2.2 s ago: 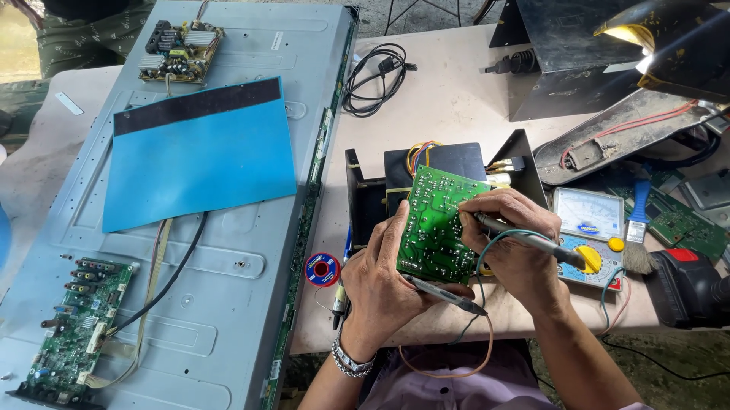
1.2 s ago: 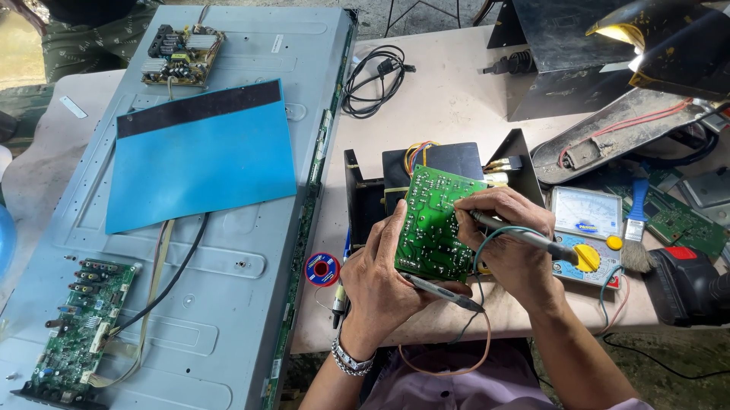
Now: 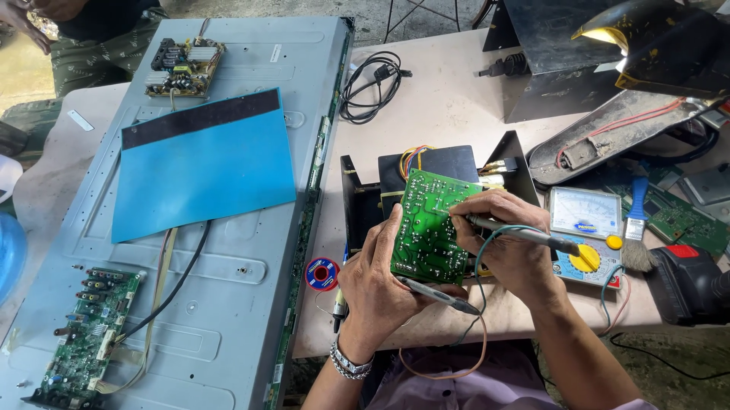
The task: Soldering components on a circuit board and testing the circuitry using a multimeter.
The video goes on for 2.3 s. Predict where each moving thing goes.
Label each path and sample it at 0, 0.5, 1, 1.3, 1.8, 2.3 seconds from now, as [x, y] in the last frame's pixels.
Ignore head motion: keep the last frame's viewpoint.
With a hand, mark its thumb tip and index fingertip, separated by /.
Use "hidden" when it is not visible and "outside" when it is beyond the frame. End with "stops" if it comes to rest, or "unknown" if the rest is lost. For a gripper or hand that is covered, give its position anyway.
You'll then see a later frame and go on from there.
gray probe tool with green lead: [522, 233] [521, 232] [517, 231] [540, 221] [516, 211] [516, 200]
right hand: [453, 217]/[454, 215] [452, 214]/[454, 212] [453, 211]/[454, 207] [478, 194]/[480, 187] [452, 189]/[452, 187] [453, 192]/[451, 187]

